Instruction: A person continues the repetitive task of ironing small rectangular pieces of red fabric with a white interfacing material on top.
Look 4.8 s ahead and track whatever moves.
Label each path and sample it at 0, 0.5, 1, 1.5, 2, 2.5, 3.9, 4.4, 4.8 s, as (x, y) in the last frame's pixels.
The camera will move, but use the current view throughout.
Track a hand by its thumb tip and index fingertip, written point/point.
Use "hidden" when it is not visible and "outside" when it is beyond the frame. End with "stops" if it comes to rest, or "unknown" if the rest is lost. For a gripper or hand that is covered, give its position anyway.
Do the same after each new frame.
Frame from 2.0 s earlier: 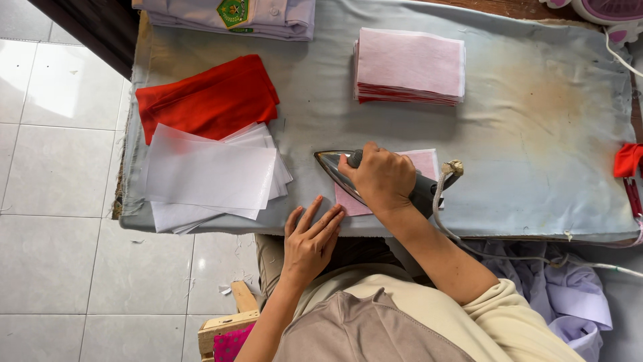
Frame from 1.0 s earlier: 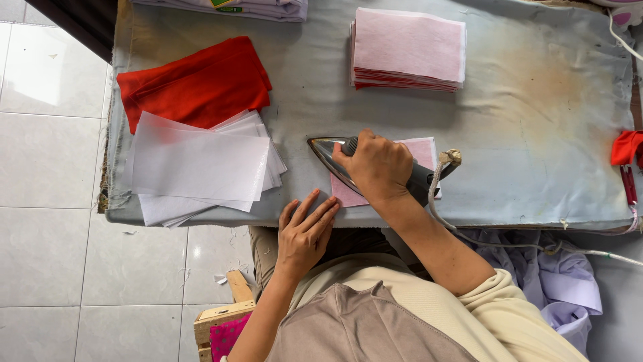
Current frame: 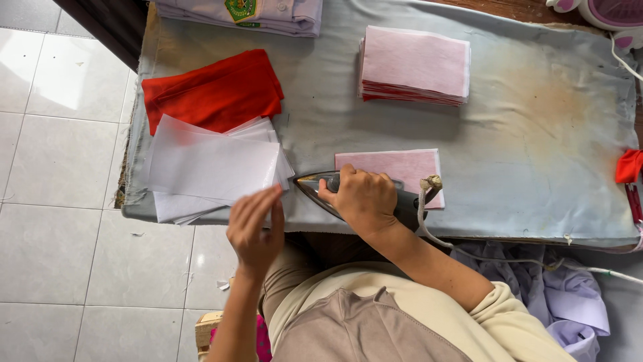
gray electric iron: (362, 198) (361, 196) (362, 193) (363, 196) (425, 217) (415, 169) (531, 171) stops
red fabric rectangle: (212, 93) (211, 89) (213, 87) (213, 88) (218, 86) (297, 94) (412, 249) (392, 183) (391, 181)
left hand: (276, 200)/(282, 189) (274, 116)/(271, 104) (255, 95)/(256, 93) (254, 96)/(253, 98) (240, 77)/(249, 73) (275, 61)/(287, 55) (378, 253)/(374, 257) (354, 164)/(346, 163) (352, 164)/(342, 154)
right hand: (321, 186)/(349, 186) (321, 183)/(346, 184) (323, 183)/(345, 183) (325, 189)/(346, 189) (387, 205)/(416, 200) (379, 159)/(409, 161) (448, 233)/(461, 244) (433, 161)/(437, 164) (434, 159)/(441, 163)

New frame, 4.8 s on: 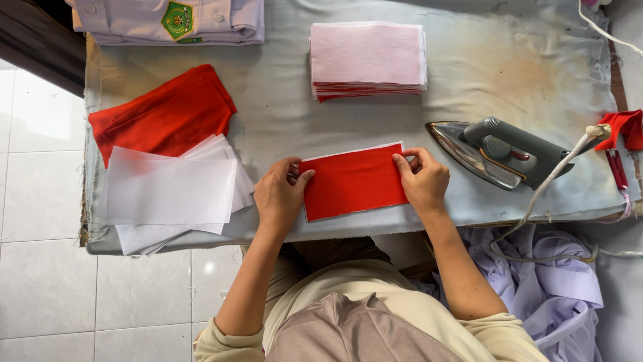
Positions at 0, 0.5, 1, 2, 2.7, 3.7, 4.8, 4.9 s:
white interfacing sheet: (171, 188) (171, 188) (168, 187) (351, 195) (355, 180) (357, 179) (352, 183) (352, 183)
left hand: (310, 172)/(299, 162) (322, 199)/(305, 170) (223, 199)/(220, 197) (288, 210)/(287, 196) (304, 201)/(294, 187) (356, 194)/(351, 163) (349, 201)/(337, 165) (348, 202)/(337, 164)
right hand: (396, 154)/(404, 157) (357, 196)/(375, 157) (412, 187)/(422, 175) (401, 207)/(400, 172) (400, 180)/(427, 151) (400, 181)/(430, 152) (423, 166)/(430, 175) (472, 131)/(492, 131)

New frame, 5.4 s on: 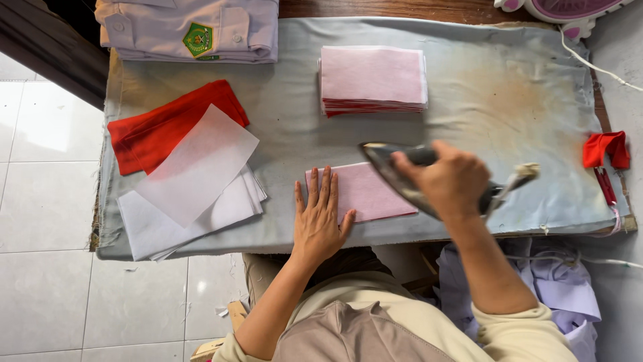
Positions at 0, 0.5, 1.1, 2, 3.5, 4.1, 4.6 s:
gray electric iron: (432, 182) (397, 185) (396, 186) (397, 184) (386, 197) stops
left hand: (354, 211)/(335, 175) (356, 211)/(331, 175) (355, 211)/(329, 177) (354, 213)/(327, 178) (336, 210)/(316, 180) stops
right hand: (390, 158)/(431, 166) (363, 172)/(393, 170) (363, 170)/(392, 166) (365, 169)/(392, 167) (351, 181)/(381, 182) (352, 180)/(381, 180) (352, 178)/(386, 178)

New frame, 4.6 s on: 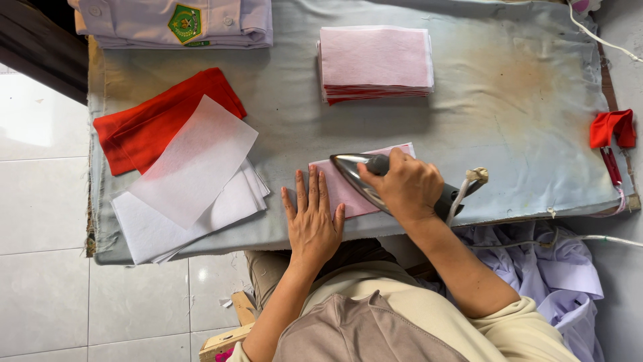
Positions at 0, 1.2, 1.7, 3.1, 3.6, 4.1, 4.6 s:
gray electric iron: (396, 184) (356, 176) (356, 175) (347, 196) (344, 194) (346, 202) (348, 207)
left hand: (342, 204)/(321, 173) (322, 218)/(313, 209) (323, 219)/(316, 211) (291, 225)/(293, 218) (243, 177)/(235, 168) (236, 171)/(230, 167) (227, 172)/(227, 174)
right hand: (357, 169)/(393, 168) (318, 168)/(347, 163) (316, 167)/(348, 160) (308, 192)/(336, 184) (304, 189)/(333, 180) (305, 214)/(334, 199) (307, 217)/(336, 208)

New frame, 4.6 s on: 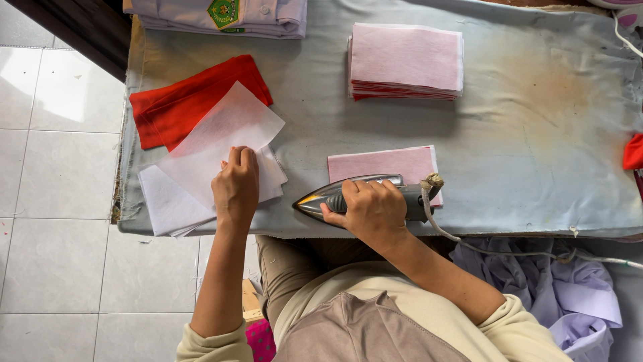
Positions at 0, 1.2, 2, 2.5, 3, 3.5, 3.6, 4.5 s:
gray electric iron: (364, 202) (425, 212) (408, 167) (406, 166) (406, 167) (406, 168) (407, 167) (384, 202)
white interfacing sheet: (221, 145) (218, 175) stops
red fabric rectangle: (196, 101) (205, 100) (205, 101) (205, 103) (205, 103) (204, 104) (205, 103) (230, 82)
left hand: (248, 157)/(248, 159) (174, 115)/(160, 111) (161, 114)/(158, 109) (163, 113)/(167, 110) (162, 111)/(158, 111) (162, 114)/(160, 118) (154, 113)/(162, 112) (169, 60)/(178, 62)
right hand: (322, 208)/(352, 201) (383, 213)/(418, 209) (371, 156)/(403, 160) (370, 155)/(404, 161) (370, 156)/(403, 160) (370, 156)/(404, 161) (370, 155)/(404, 160) (342, 200)/(374, 204)

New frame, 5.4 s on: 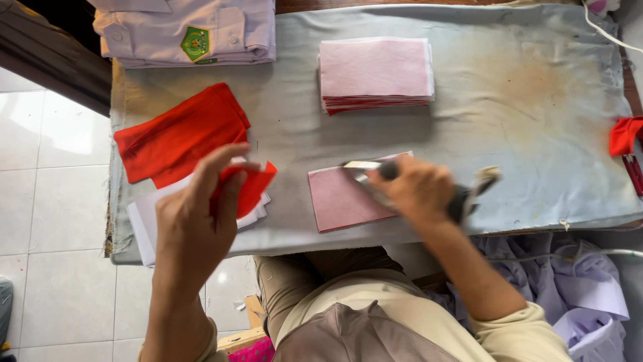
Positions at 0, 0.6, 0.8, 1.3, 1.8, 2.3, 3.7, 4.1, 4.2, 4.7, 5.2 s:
gray electric iron: (410, 188) (511, 154) stops
white interfacing sheet: (150, 216) (150, 216) (150, 216) (150, 216) (150, 216) (150, 216) (150, 216) (150, 216) (150, 216) (150, 216) (183, 217)
red fabric rectangle: (247, 186) (373, 248) (404, 264) (370, 192) (371, 190) (364, 191) stops
left hand: (234, 173)/(244, 153) (432, 297)/(461, 282) (370, 251)/(385, 233) (325, 174)/(316, 160) (326, 167)/(321, 157) (315, 180)/(301, 169) (342, 193)/(326, 167) (338, 199)/(318, 172) (338, 204)/(316, 174) (263, 208)/(235, 188) (239, 211)/(236, 199)
right hand: (368, 172)/(401, 173) (471, 327)/(386, 251) (431, 275)/(427, 266) (407, 164)/(409, 170) (411, 169)/(417, 172) (379, 187)/(393, 157) (365, 204)/(369, 165) (366, 202)/(376, 163) (373, 202)/(387, 159) (335, 240)/(328, 200) (331, 242)/(321, 207)

